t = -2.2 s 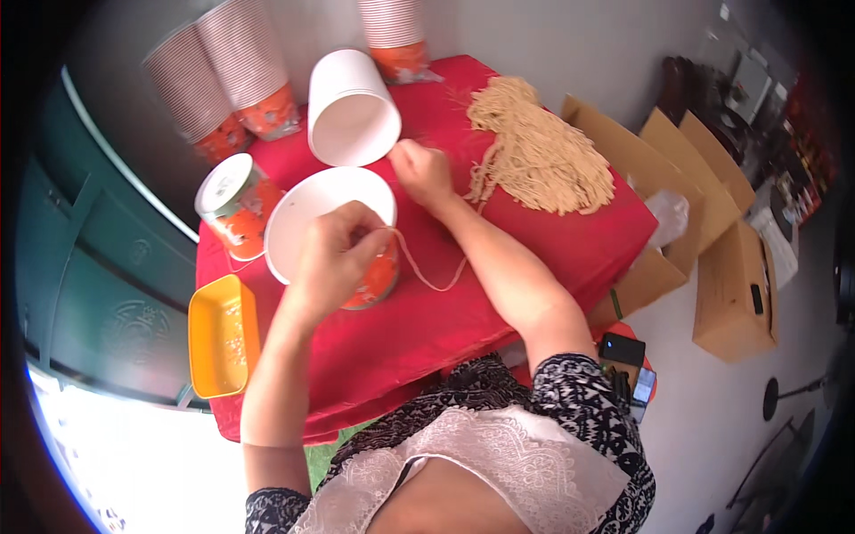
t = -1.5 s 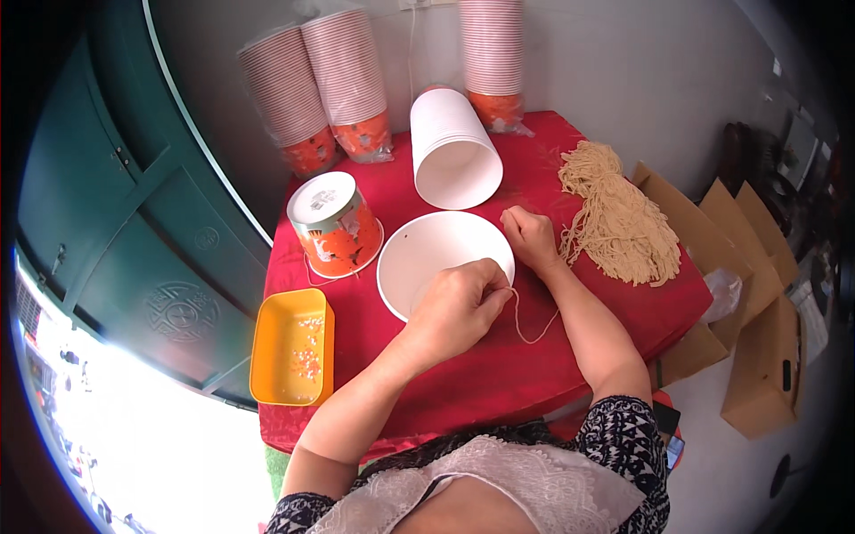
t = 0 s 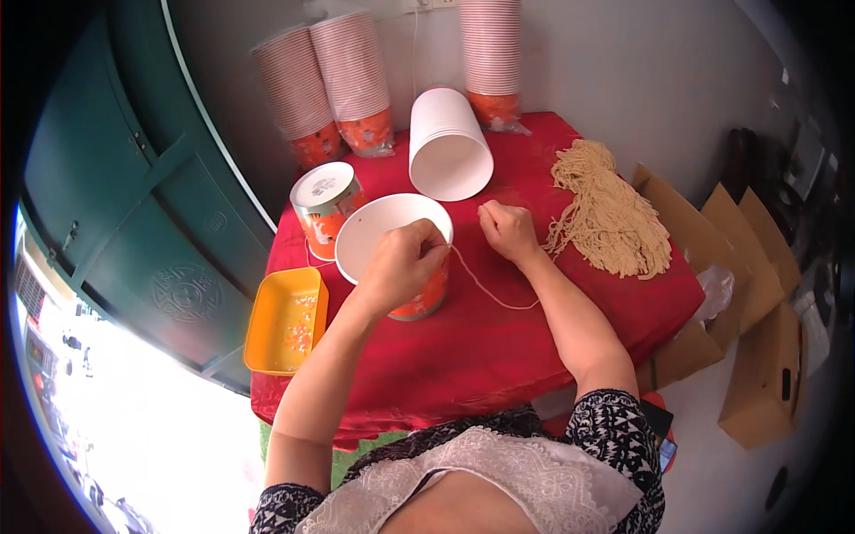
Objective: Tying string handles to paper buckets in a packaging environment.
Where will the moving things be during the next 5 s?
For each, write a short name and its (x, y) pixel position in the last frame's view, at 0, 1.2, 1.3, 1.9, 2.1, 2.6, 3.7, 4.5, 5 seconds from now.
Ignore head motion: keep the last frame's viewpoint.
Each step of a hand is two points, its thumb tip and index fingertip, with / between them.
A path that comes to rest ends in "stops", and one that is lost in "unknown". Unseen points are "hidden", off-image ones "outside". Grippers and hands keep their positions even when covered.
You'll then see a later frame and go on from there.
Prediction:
orange paper bucket: (395, 251) (394, 231) (395, 230) (386, 215) (385, 215) (387, 214) (384, 218) stops
tan string: (492, 295) (488, 274) (484, 270) (431, 198) (431, 194) (429, 193) (422, 195) (427, 214) (426, 225)
left hand: (442, 249)/(436, 249) (438, 218)/(437, 225) (439, 217)/(438, 224) (429, 216)/(428, 224) (428, 216)/(428, 220) (426, 215)/(426, 221) (420, 216)/(419, 221) (421, 236)/(422, 222) (416, 227)/(411, 220)
right hand: (480, 208)/(491, 218) (460, 207)/(463, 211) (457, 216)/(463, 217) (456, 203)/(443, 196) (451, 215)/(438, 207) (438, 223)/(436, 214) (440, 221)/(441, 217) (439, 216)/(434, 213) (436, 216)/(428, 212)

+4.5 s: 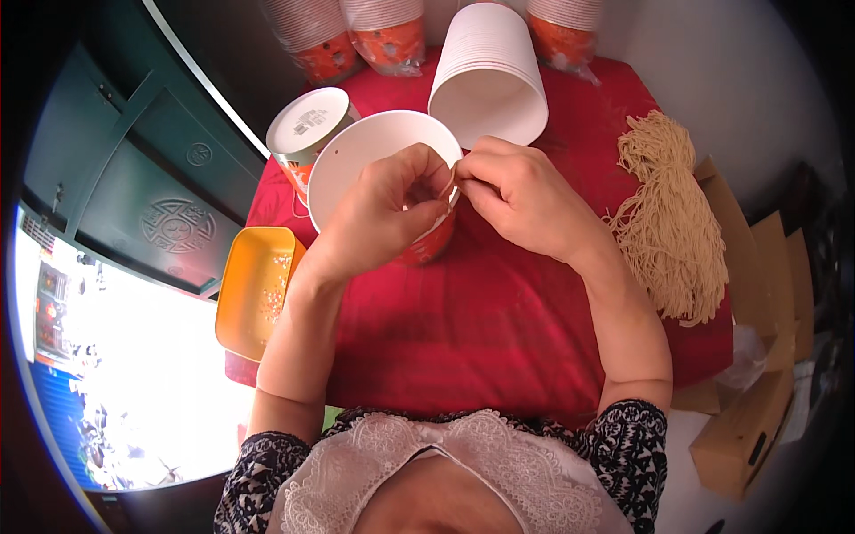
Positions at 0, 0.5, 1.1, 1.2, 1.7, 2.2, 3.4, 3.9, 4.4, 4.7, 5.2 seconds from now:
orange paper bucket: (387, 184) (388, 185) (385, 184) (384, 185) (381, 186) (377, 187) (369, 182) stops
tan string: (452, 180) (448, 193) (447, 180) (445, 182) (440, 177) (483, 264) (439, 176) (437, 167) stops
left hand: (440, 210)/(443, 192) (435, 195)/(429, 185) (436, 193)/(430, 186) (434, 194)/(427, 185) (414, 182)/(413, 179) (418, 181)/(413, 179) (411, 170)/(407, 173) (410, 171)/(408, 174) (406, 171)/(406, 174) (406, 171)/(406, 174) (399, 173)/(399, 176)
right hand: (469, 186)/(462, 178) (466, 181)/(455, 173) (449, 195)/(442, 194) (448, 195)/(447, 196) (461, 218)/(459, 215) (476, 183)/(498, 196) (458, 210)/(461, 204) (442, 204)/(448, 197) (455, 202)/(459, 190) (438, 204)/(441, 194) (445, 206)/(447, 203)

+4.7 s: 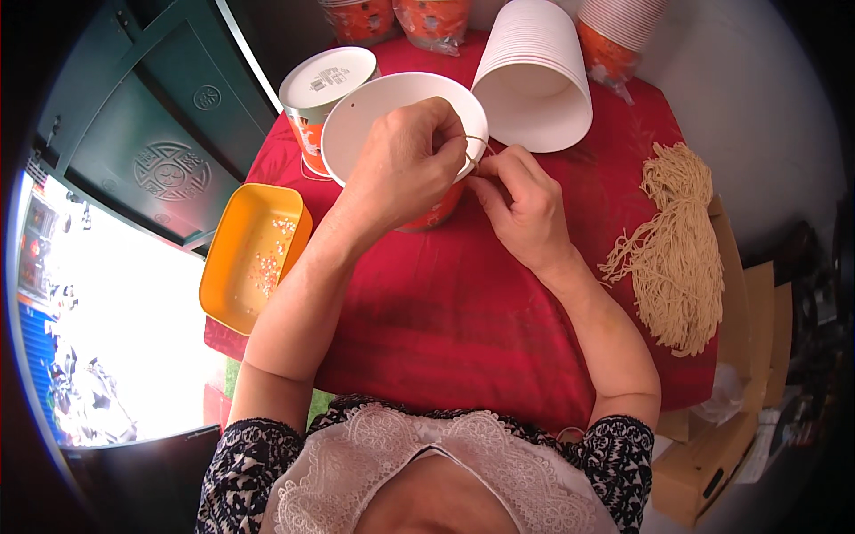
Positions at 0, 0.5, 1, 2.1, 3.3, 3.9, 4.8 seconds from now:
orange paper bucket: (405, 147) (406, 148) (401, 147) (406, 156) (404, 159) (404, 160) (410, 170)
tan string: (481, 143) (478, 143) (481, 159) (483, 175) (474, 175) (475, 169) (501, 187)
left hand: (454, 141)/(451, 145) (445, 143)/(441, 146) (452, 155)/(452, 148) (461, 188)/(466, 179) (452, 170)/(462, 161) (465, 181)/(453, 172) (446, 197)/(441, 194)
right hand: (476, 181)/(483, 172) (483, 185)/(488, 182) (485, 181)/(490, 181) (482, 174)/(490, 170) (485, 169)/(473, 185) (485, 172)/(473, 186) (517, 188)/(525, 199)

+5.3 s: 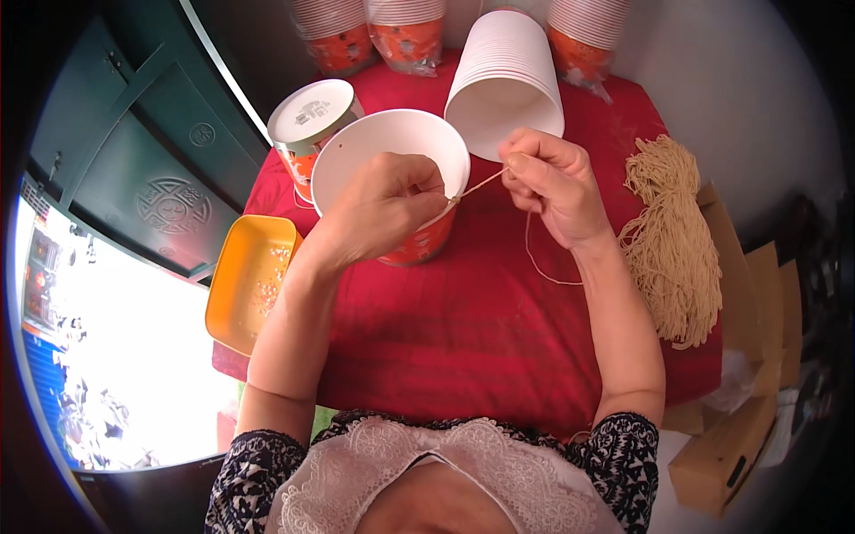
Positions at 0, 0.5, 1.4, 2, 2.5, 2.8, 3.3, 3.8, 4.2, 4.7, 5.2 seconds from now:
orange paper bucket: (391, 184) (397, 182) (400, 178) (400, 175) (439, 153) (427, 182) (393, 176) (418, 167) (404, 170) (392, 228) (383, 197)
tan string: (492, 178) (512, 254) (515, 260) (521, 279) (493, 268) (464, 258) (493, 248) (476, 285) (443, 244) (454, 195) (482, 197)
left hand: (438, 198)/(434, 199) (444, 195)/(432, 204) (455, 199)/(453, 213) (477, 238)/(466, 237) (450, 307)/(418, 306) (422, 234)/(421, 266) (389, 239)/(404, 258) (392, 231)/(410, 253) (431, 257)/(428, 249) (369, 320)/(387, 261) (393, 255)/(367, 254)
right hand: (510, 158)/(510, 174) (489, 159)/(487, 183) (474, 166)/(485, 193) (471, 194)/(478, 218) (496, 189)/(488, 196) (483, 207)/(478, 215) (523, 235)/(515, 232) (509, 279)/(499, 259) (410, 235)/(418, 225) (476, 279)/(475, 277) (545, 244)/(523, 237)

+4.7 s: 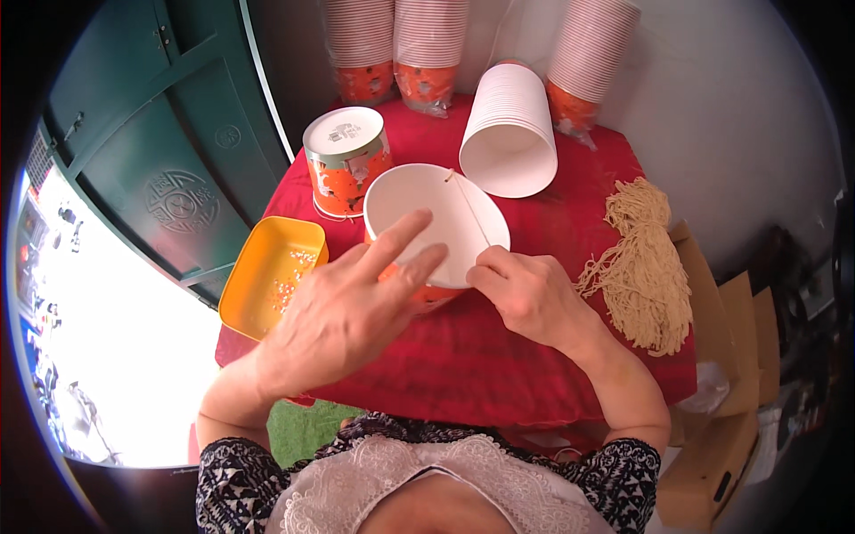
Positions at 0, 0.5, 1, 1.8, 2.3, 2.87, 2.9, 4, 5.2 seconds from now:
orange paper bucket: (434, 234) (426, 210) (420, 214) (420, 214) (420, 214) (406, 212) (406, 211) (397, 206) (410, 215)
tan string: (474, 216) (498, 219) (493, 228) (457, 254) (467, 249) (442, 224) (441, 224) (440, 222) (431, 228)
left hand: (405, 310)/(431, 258) (421, 263)/(399, 260) (452, 294)/(449, 274) (483, 321)/(480, 316) (432, 239)/(425, 241) (406, 218)/(412, 223) (407, 220)/(413, 225) (415, 238)/(426, 234) (424, 264)/(424, 262)
right hand: (489, 285)/(489, 282) (544, 256)/(528, 251) (596, 239)/(564, 247) (515, 295)/(496, 279) (499, 270)/(503, 269) (453, 266)/(465, 270) (452, 265)/(464, 270) (436, 251)/(449, 255) (472, 260)/(469, 250)

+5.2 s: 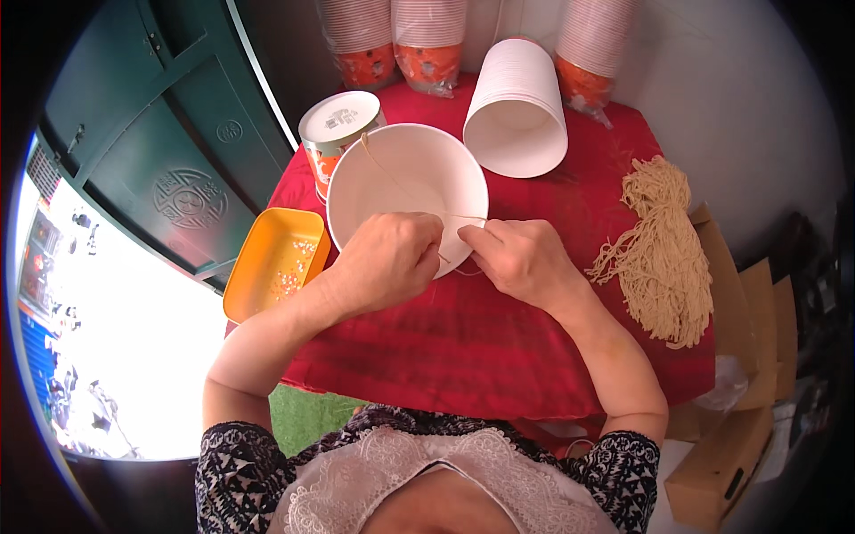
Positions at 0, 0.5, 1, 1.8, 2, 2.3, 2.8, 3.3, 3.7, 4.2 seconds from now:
orange paper bucket: (407, 200) (409, 211) (401, 213) (406, 210) (406, 212) (412, 210) (426, 204) (431, 199) (419, 199) (417, 201)
tan string: (434, 214) (415, 238) (425, 251) (422, 269) (428, 270) (423, 271) (442, 246) (440, 237) (417, 241) (414, 243)
left hand: (428, 252)/(428, 250) (439, 263)/(435, 266) (441, 260)/(444, 261) (437, 261)/(436, 264) (439, 262)/(437, 265) (437, 266)/(437, 269) (452, 261)/(452, 265) (417, 253)/(434, 232) (415, 260)/(421, 253) (424, 260)/(425, 258)
right hand: (480, 246)/(475, 236) (478, 259)/(471, 250) (480, 261)/(477, 247) (467, 289)/(476, 281) (466, 301)/(473, 291) (480, 268)/(468, 246) (482, 269)/(467, 251) stops

